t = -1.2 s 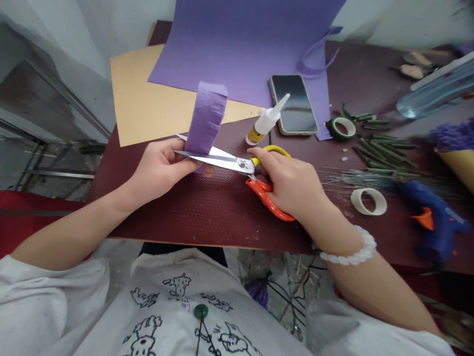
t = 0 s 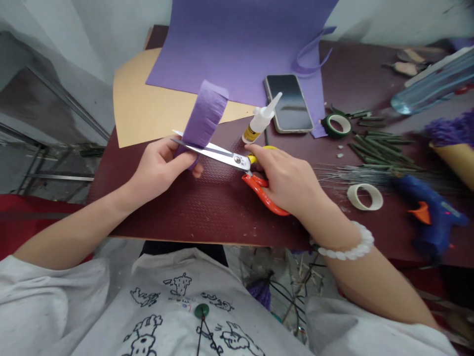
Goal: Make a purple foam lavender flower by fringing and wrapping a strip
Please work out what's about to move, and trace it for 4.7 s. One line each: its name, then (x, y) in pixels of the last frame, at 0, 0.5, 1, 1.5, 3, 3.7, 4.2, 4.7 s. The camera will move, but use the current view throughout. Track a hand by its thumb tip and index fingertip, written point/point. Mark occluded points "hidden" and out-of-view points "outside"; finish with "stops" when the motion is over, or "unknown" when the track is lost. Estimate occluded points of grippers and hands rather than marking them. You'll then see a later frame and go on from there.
purple foam strip: (204, 117) (202, 119) (204, 116) (200, 118) (202, 115) (196, 113) (201, 110) (180, 110)
red and yellow handled scissors: (240, 161) (240, 163) (241, 162) (240, 163) (241, 163) (241, 162) (247, 160) (252, 153)
left hand: (200, 157)/(199, 161) (207, 158)/(205, 161) (207, 161)/(206, 164) (208, 159)/(206, 160) (204, 157)/(202, 161) (204, 153)/(202, 152) (202, 159)/(203, 149) (193, 133)/(193, 139)
right hand: (245, 175)/(245, 149) (245, 175)/(243, 150) (246, 175)/(245, 152) (244, 177)/(242, 147) (251, 173)/(247, 157) (246, 176)/(244, 145) (253, 174)/(247, 146) (256, 169)/(253, 142)

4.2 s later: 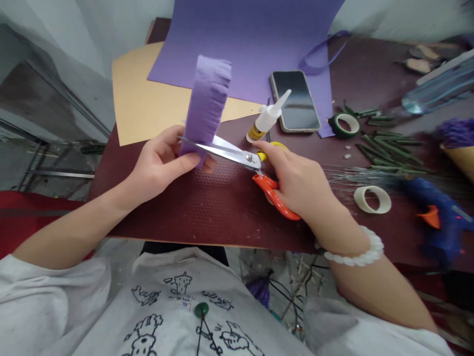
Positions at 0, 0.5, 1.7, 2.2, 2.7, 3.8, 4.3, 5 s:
purple foam strip: (206, 107) (183, 107) (177, 141) (185, 135) (191, 149) (194, 142) stops
left hand: (206, 158)/(207, 149) (196, 131)/(196, 137) (180, 121)/(189, 122) (193, 143)/(189, 124) (200, 159)/(203, 145) (202, 158)/(202, 161) (203, 159)/(202, 163) (202, 152)/(198, 158)
right hand: (257, 174)/(251, 145) (260, 169)/(257, 141) (257, 171)/(255, 143) (259, 172)/(254, 144) (256, 174)/(251, 147) (253, 177)/(251, 150) (256, 175)/(251, 155) (247, 177)/(249, 143)

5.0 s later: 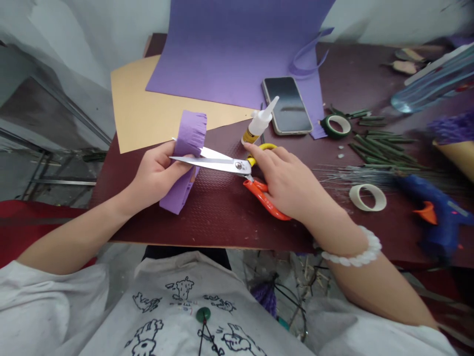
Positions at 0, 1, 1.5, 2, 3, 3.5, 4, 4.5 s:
right hand: (244, 180)/(244, 147) (248, 178)/(245, 155) (246, 180)/(244, 150) (248, 180)/(244, 155) (249, 180)/(245, 152) (250, 179)/(245, 153) (251, 179)/(245, 155) (252, 179)/(247, 165)

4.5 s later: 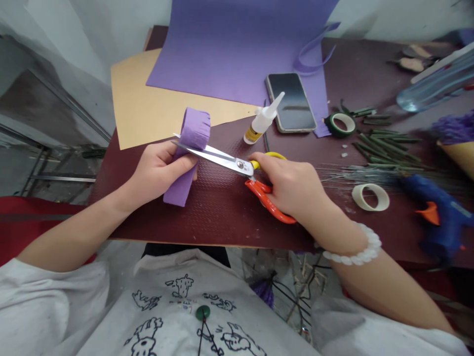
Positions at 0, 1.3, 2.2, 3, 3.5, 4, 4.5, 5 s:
left hand: (199, 159)/(194, 166) (195, 160)/(195, 157) (194, 155)/(194, 152) (199, 166)/(201, 155) (201, 164)/(202, 156) (200, 162)/(197, 159) (203, 156)/(198, 164) (206, 160)/(198, 163)
right hand: (254, 178)/(249, 163) (249, 176)/(246, 157) (247, 178)/(245, 146) (254, 175)/(247, 153) (253, 176)/(247, 158) (251, 179)/(248, 166) (246, 178)/(248, 143) (246, 179)/(246, 150)

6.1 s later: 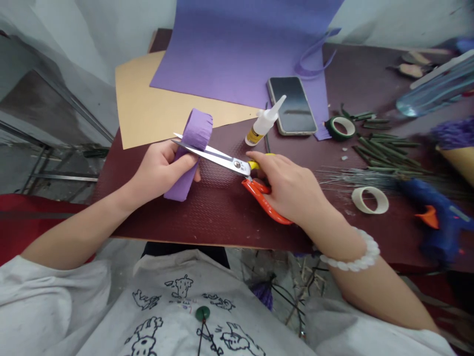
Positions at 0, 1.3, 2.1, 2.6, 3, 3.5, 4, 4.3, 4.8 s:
left hand: (203, 156)/(196, 166) (203, 157)/(200, 159) (207, 164)/(201, 164) (205, 162)/(199, 168) (197, 159)/(197, 154) (205, 161)/(204, 156) (204, 159)/(200, 154) (202, 156)/(199, 158) (208, 154)/(202, 151)
right hand: (250, 179)/(246, 157) (249, 180)/(248, 148) (247, 181)/(247, 152) (248, 175)/(247, 158) (245, 177)/(246, 146) (245, 178)/(247, 152) (252, 180)/(248, 164) (246, 179)/(247, 150) (247, 180)/(247, 149)

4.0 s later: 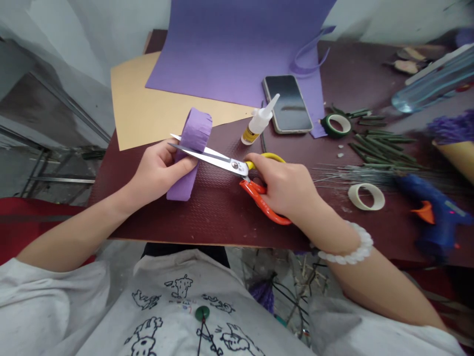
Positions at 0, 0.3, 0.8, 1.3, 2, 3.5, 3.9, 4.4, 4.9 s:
right hand: (248, 179)/(244, 163) (242, 178)/(243, 150) (243, 180)/(243, 148) (245, 180)/(243, 159) (242, 178)/(240, 144) (248, 179)/(245, 161) (242, 178)/(242, 146) (249, 178)/(245, 159) (247, 177)/(246, 161)

